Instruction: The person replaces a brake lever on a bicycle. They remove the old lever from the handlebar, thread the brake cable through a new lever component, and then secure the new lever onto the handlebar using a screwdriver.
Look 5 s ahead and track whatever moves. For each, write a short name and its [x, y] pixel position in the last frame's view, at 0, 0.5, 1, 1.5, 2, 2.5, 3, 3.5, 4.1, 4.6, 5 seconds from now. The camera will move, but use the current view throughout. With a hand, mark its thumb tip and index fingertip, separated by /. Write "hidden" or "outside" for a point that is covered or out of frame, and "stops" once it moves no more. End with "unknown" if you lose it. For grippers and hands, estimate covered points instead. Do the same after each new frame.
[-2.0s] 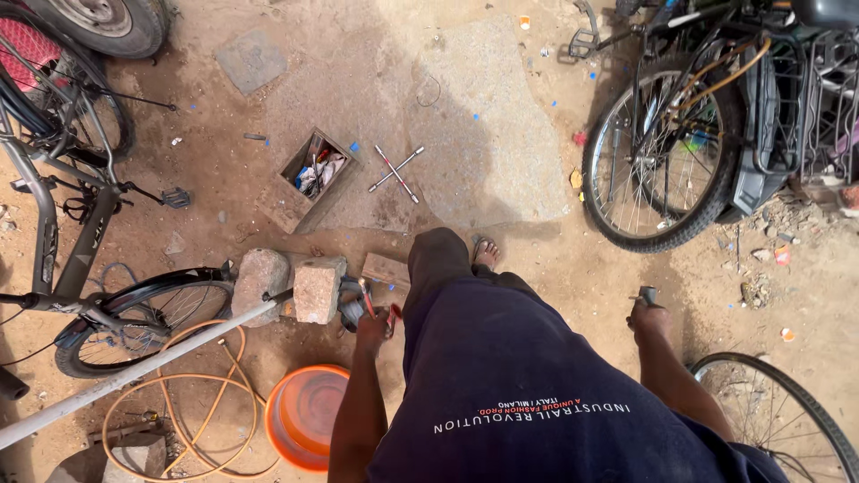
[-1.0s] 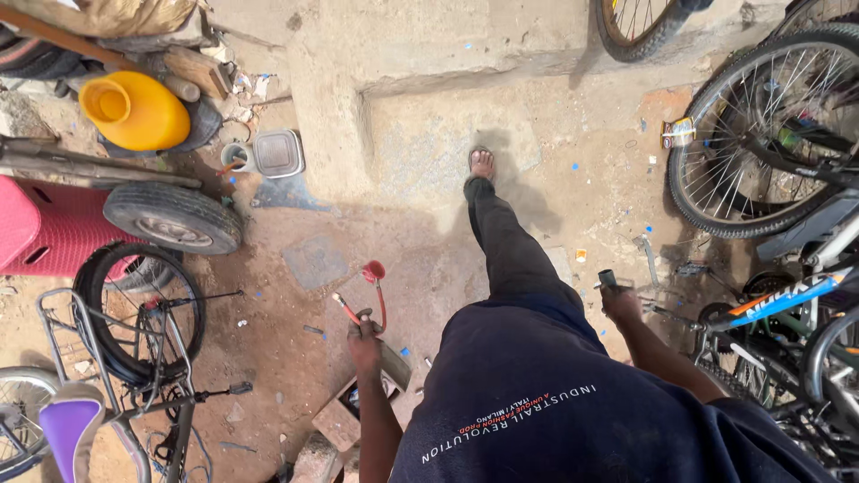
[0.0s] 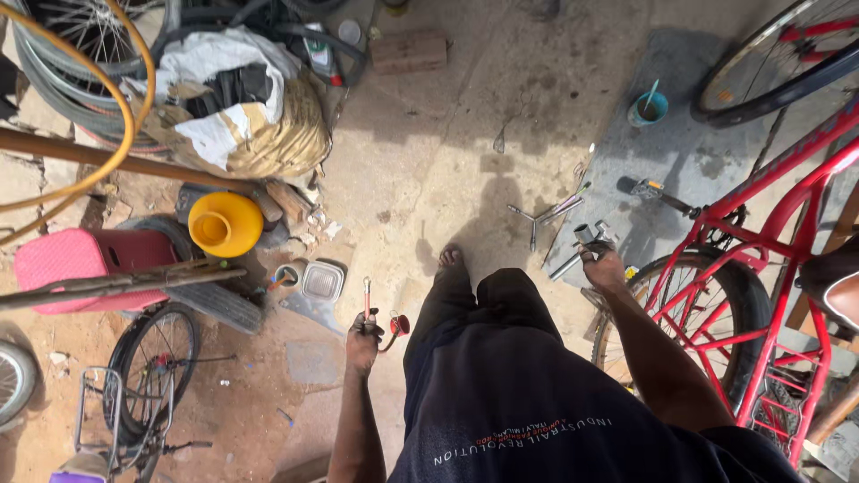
red hose with round gauge: [381, 342] [381, 197] [434, 29] outside outside outside outside outside outside stops
left hand: [374, 310]/[380, 309] [393, 183]/[395, 192] outside/[460, 2] outside outside outside outside outside outside outside outside
right hand: [577, 242]/[589, 238] [594, 164]/[603, 168] outside/[667, 12] outside outside outside outside outside outside outside outside

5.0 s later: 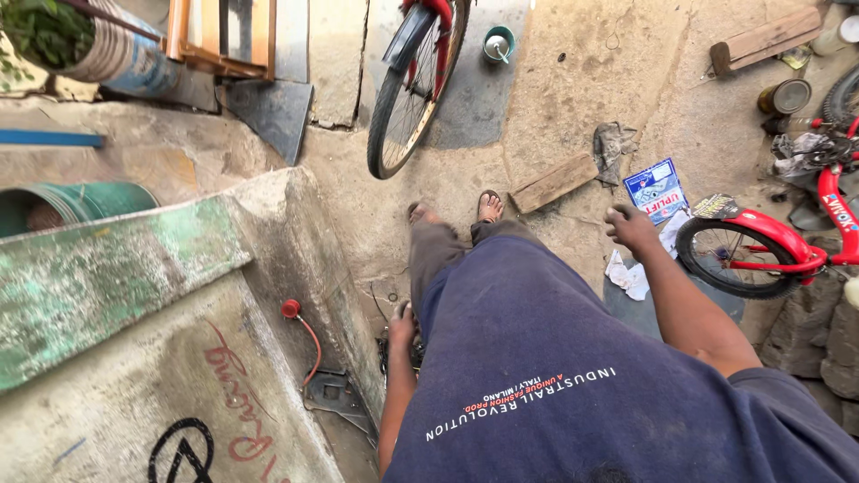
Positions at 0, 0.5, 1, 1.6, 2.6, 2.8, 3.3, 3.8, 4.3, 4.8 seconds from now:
large red bicycle with brown saddle: [423, 54] [423, 54] outside outside outside outside outside outside outside outside
left hand: [411, 292]/[409, 287] [401, 57]/[383, 41] outside outside outside outside outside outside outside outside
right hand: [606, 210]/[606, 206] [625, 195]/[622, 201] [648, 144]/[645, 151] [855, 17]/[834, 32] outside outside outside unknown

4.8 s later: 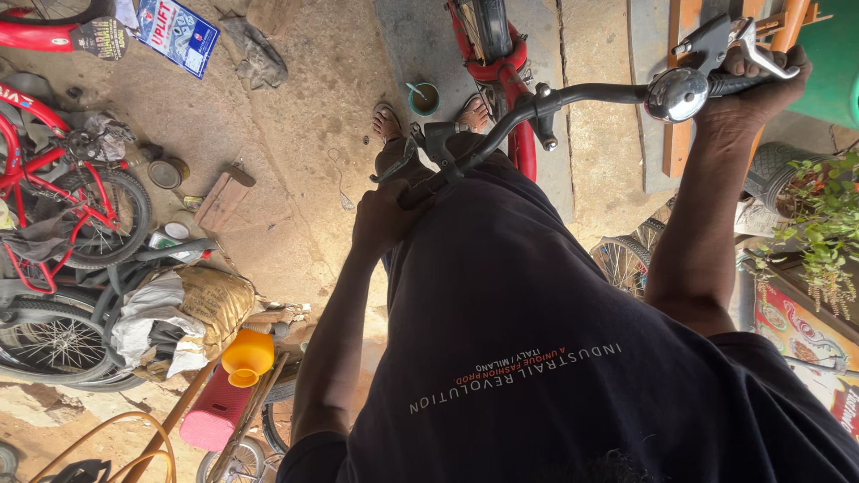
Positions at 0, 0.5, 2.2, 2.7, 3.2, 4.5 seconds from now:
large red bicycle with brown saddle: [521, 134] [529, 137] [527, 151] [536, 150] [529, 148] [520, 148]
left hand: [433, 201]/[406, 202] [428, 177]/[406, 158] [409, 186]/[392, 170] [393, 187]/[383, 186] [400, 176]/[384, 159] [400, 173]/[388, 168]
right hand: [803, 46]/[771, 47] [736, 59]/[742, 68] [744, 52]/[742, 54] [735, 58]/[744, 49] [751, 54]/[750, 60] [761, 34]/[756, 24]

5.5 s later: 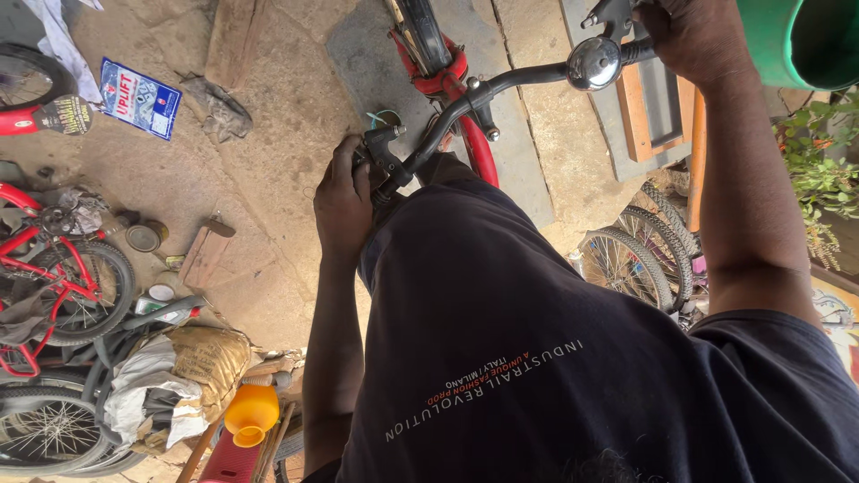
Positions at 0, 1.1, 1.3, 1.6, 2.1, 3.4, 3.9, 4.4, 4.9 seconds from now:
large red bicycle with brown saddle: [479, 150] [475, 150] [477, 147] [477, 144] [476, 139] [488, 136] [489, 157] [495, 186] [495, 186]
left hand: [364, 162]/[356, 133] [363, 150]/[345, 126] [361, 150]/[333, 130] [364, 157]/[331, 132] [362, 160]/[332, 139] [372, 164]/[346, 158] [354, 177]/[330, 149] [169, 257]/[163, 255] [222, 292]/[225, 287]

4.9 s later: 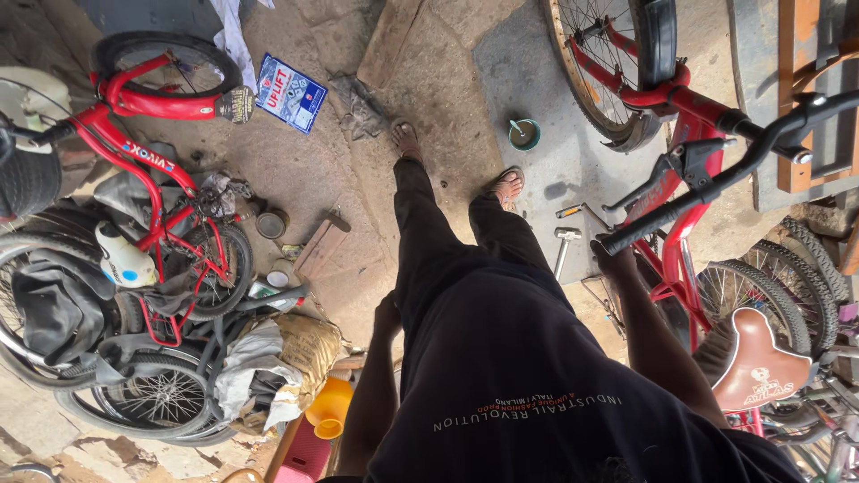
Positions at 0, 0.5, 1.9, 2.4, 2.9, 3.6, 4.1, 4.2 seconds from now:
left hand: [405, 291]/[403, 286] [271, 182]/[275, 179] outside outside outside outside stops
right hand: [586, 236]/[592, 229] [521, 197]/[525, 192] outside unknown

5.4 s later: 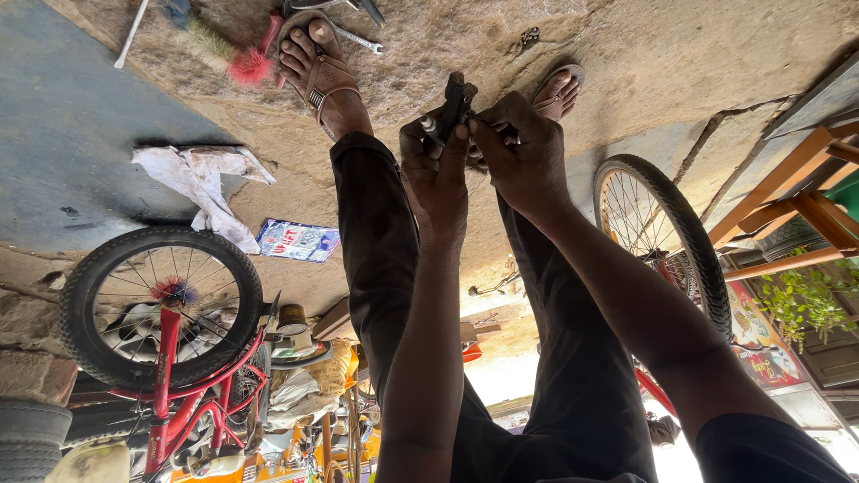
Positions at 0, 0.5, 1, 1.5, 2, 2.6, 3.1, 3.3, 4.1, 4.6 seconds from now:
loose black and silver brake lever: [451, 118] [466, 121] [464, 129] [443, 122] [462, 120] [462, 117] [472, 116] [473, 119] [486, 128] [487, 136]
small metal spanner: [494, 129] [499, 132] [511, 109] [515, 150] [508, 147] [515, 134] [520, 130] [517, 129] [539, 138] [517, 145]
left hand: [461, 129]/[449, 124] [473, 135]/[460, 136] [470, 135]/[460, 136] [435, 135]/[435, 108] [454, 129]/[445, 118] [459, 130]/[452, 121] [469, 131]/[461, 119] [472, 132]/[464, 121] [478, 131]/[475, 117] [480, 135]/[476, 124]
right hand: [476, 122]/[487, 128] [492, 125]/[493, 127] [484, 109]/[496, 77] [479, 168]/[477, 156] [479, 165]/[485, 155] [482, 153]/[470, 151] [484, 154]/[483, 140] [496, 150]/[499, 137] [525, 156]/[513, 140] [502, 153]/[506, 147]

